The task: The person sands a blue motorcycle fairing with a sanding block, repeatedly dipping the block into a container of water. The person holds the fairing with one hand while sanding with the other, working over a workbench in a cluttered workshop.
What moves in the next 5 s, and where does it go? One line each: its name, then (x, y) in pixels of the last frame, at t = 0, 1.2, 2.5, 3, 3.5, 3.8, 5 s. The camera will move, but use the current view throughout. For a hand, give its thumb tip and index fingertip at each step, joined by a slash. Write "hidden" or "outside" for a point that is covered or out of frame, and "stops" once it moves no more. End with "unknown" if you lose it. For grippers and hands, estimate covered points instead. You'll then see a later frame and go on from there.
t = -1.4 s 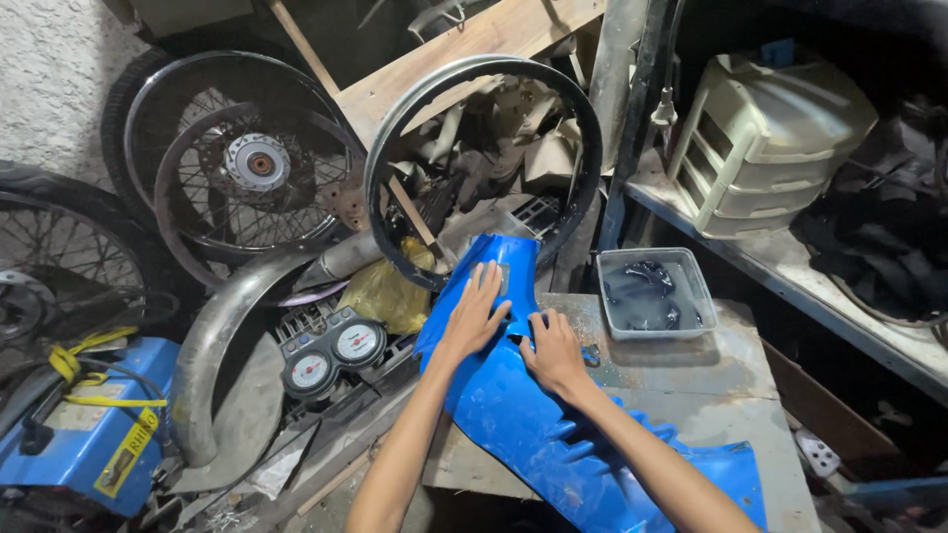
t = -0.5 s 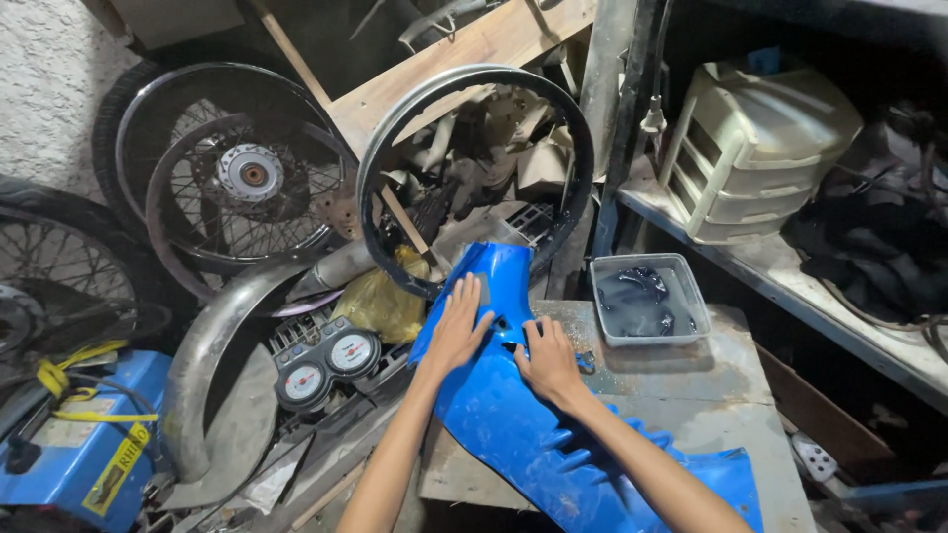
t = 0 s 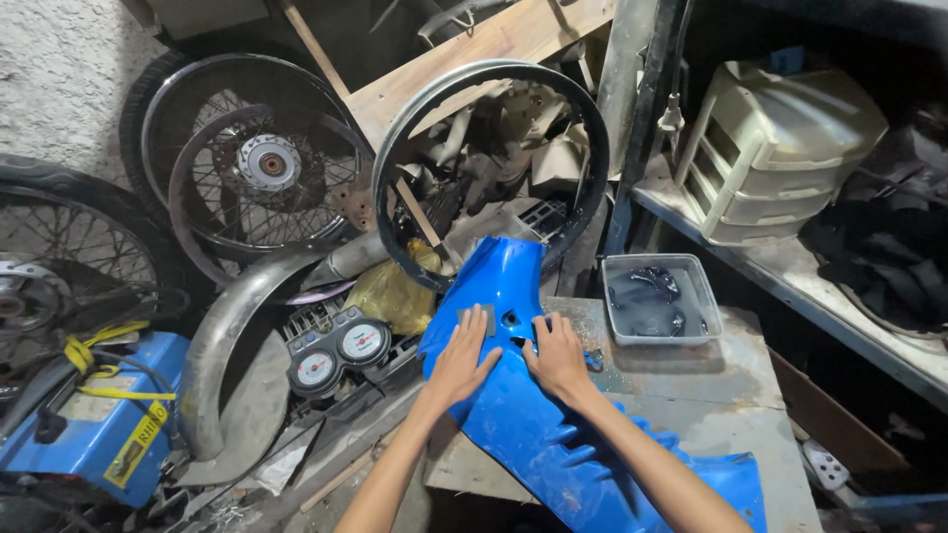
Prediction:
blue motorcycle fairing: (550, 429) (550, 431) (575, 428) (589, 416) (591, 409) (586, 408) (584, 413)
small grey sanding block: (477, 321) (496, 297) (495, 318) (495, 322) (493, 319) (491, 317) (502, 319)
left hand: (499, 350)/(485, 311) (522, 328)/(506, 287) (522, 350)/(507, 315) (528, 353)/(508, 319) (514, 351)/(501, 315) (496, 342)/(497, 310) (467, 320)/(451, 284)
right hand: (530, 343)/(535, 327) (528, 344)/(535, 328) (533, 338)/(534, 333) (539, 341)/(540, 330) (506, 326)/(512, 305) (506, 328)/(508, 305) (505, 345)/(493, 325)

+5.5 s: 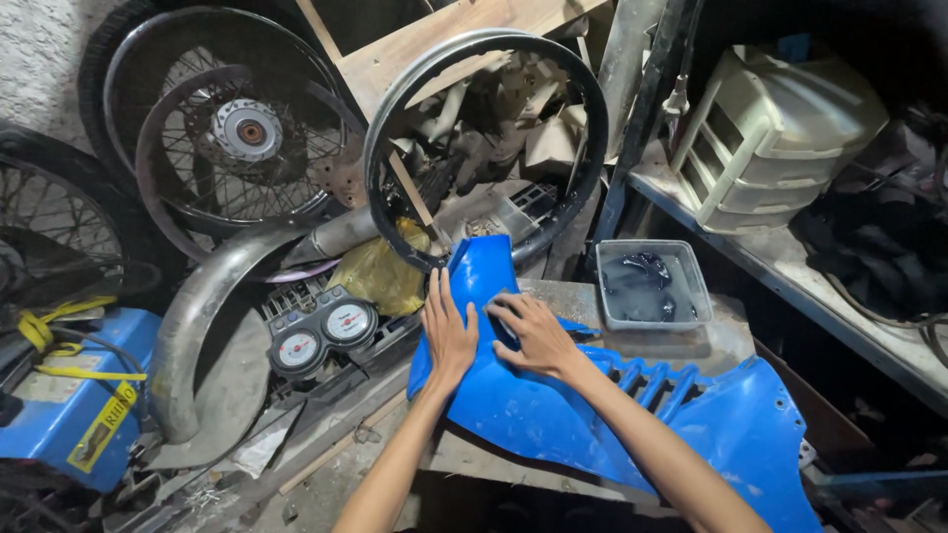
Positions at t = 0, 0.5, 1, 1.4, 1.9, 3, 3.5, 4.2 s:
right hand: (495, 341)/(488, 308) (493, 345)/(487, 319) (493, 339)/(487, 316) (491, 348)/(492, 330) (495, 338)/(489, 309) (500, 337)/(490, 303) (500, 340)/(491, 315) (499, 344)/(487, 321)

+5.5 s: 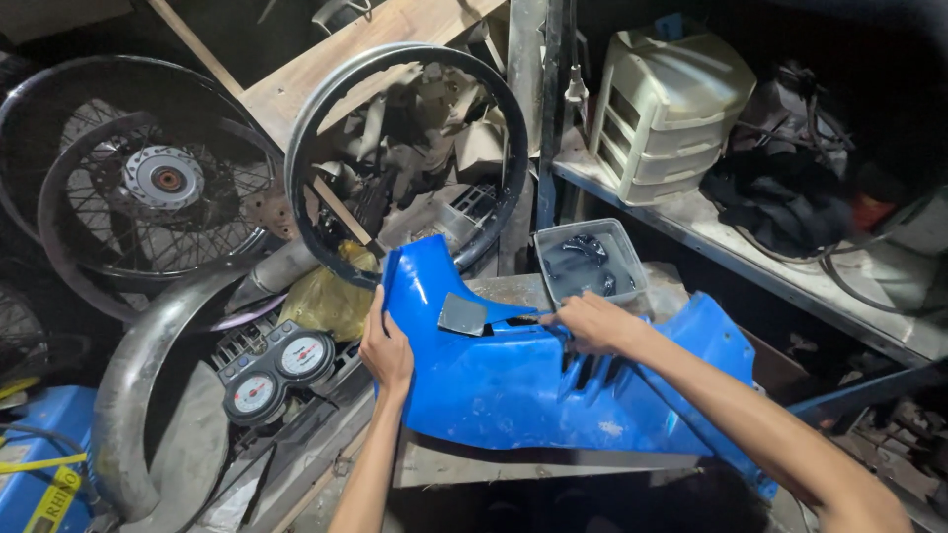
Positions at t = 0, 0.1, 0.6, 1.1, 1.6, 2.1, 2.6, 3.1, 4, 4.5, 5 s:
blue motorcycle fairing: (554, 378) (554, 374) (541, 382) (530, 380) (531, 382) (532, 378) (529, 379) (531, 379) (533, 382) (524, 387) (525, 387)
small grey sanding block: (462, 314) (462, 314) (462, 314) (457, 310) (477, 319) (445, 320) (439, 288) (436, 313) (428, 296) (416, 286) (424, 316)
left hand: (382, 311)/(381, 282) (378, 310)/(374, 283) (374, 316)/(373, 285) (412, 321)/(388, 285) (407, 323)/(395, 288) (393, 326)/(392, 294) (403, 325)/(400, 298) (404, 324)/(402, 297) (399, 328)/(398, 298) (390, 327)/(391, 297) (386, 327)/(388, 296)
right hand: (566, 348)/(561, 328) (568, 341)/(564, 324) (540, 324)/(521, 310) (453, 339)/(457, 310) (470, 344)/(477, 317) (446, 356)/(440, 318) (431, 328)/(436, 286) (440, 343)/(428, 311) (427, 341)/(425, 298) (420, 316)/(414, 283) (439, 348)/(419, 317)

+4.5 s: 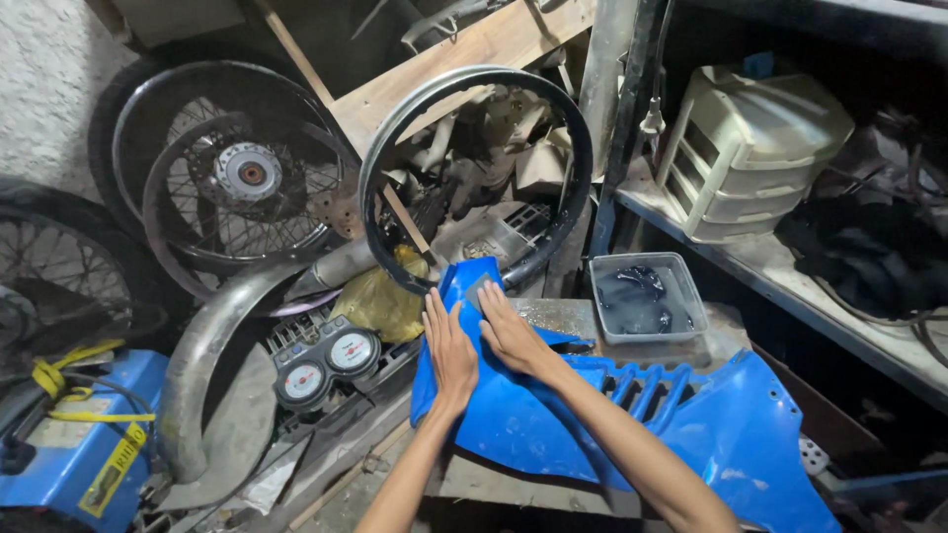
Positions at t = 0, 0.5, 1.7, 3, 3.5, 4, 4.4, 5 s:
small grey sanding block: (483, 293) (487, 323) (486, 284) (494, 316) (500, 326) (497, 312) (498, 320) (503, 330)
right hand: (484, 323)/(481, 290) (498, 357)/(481, 323) (474, 318)/(481, 278) (487, 339)/(488, 312) (489, 333)/(492, 323) (483, 346)/(492, 309) (487, 353)/(493, 316) (495, 336)/(497, 331)

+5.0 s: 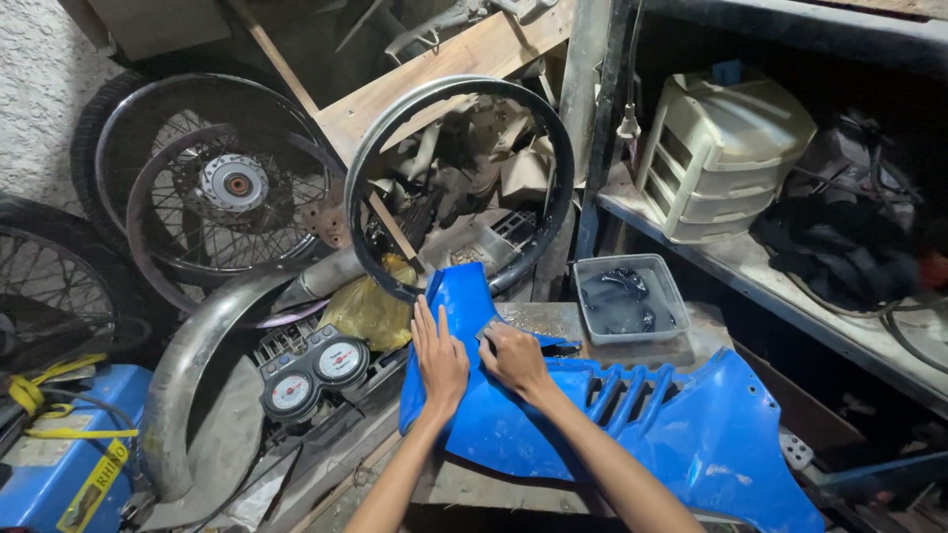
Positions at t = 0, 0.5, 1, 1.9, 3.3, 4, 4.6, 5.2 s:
small grey sanding block: (490, 333) (485, 317) (468, 282) (482, 306) (494, 329) (493, 319) (487, 314) (509, 337)
right hand: (483, 339)/(484, 334) (486, 352)/(478, 317) (468, 318)/(461, 278) (479, 336)/(474, 299) (489, 353)/(488, 323) (487, 339)/(483, 311) (483, 342)/(480, 308) (505, 361)/(494, 334)

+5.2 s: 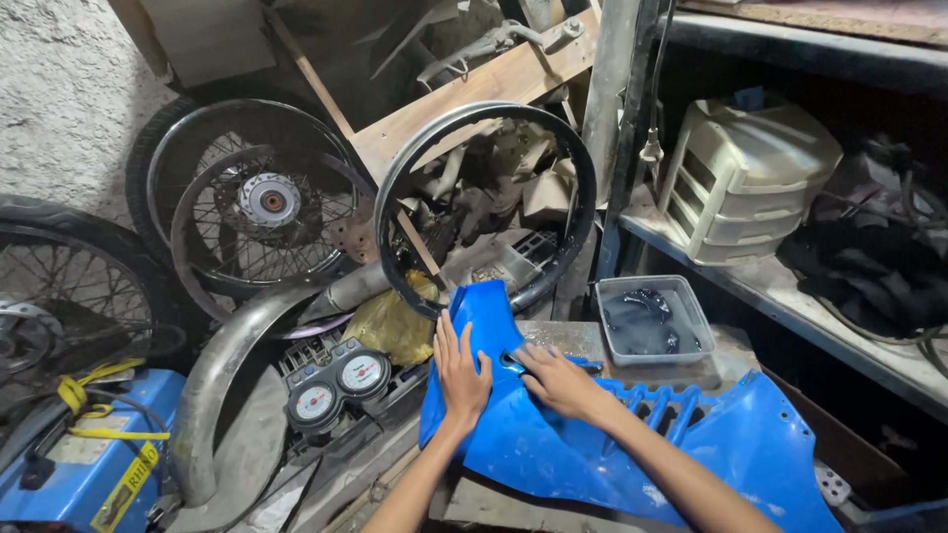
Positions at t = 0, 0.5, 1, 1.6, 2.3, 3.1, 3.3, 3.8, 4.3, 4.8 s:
small grey sanding block: (527, 354) (518, 345) (503, 324) (536, 357) (501, 316) (633, 311) (633, 323) (524, 299) (496, 346) (483, 294)
right hand: (523, 378)/(513, 351) (511, 370)/(510, 342) (493, 343)/(492, 314) (529, 375)/(525, 354) (494, 338)/(489, 307) (633, 319)/(637, 313) (630, 340)/(639, 332) (542, 301)/(539, 286) (509, 373)/(493, 343) (482, 321)/(475, 287)

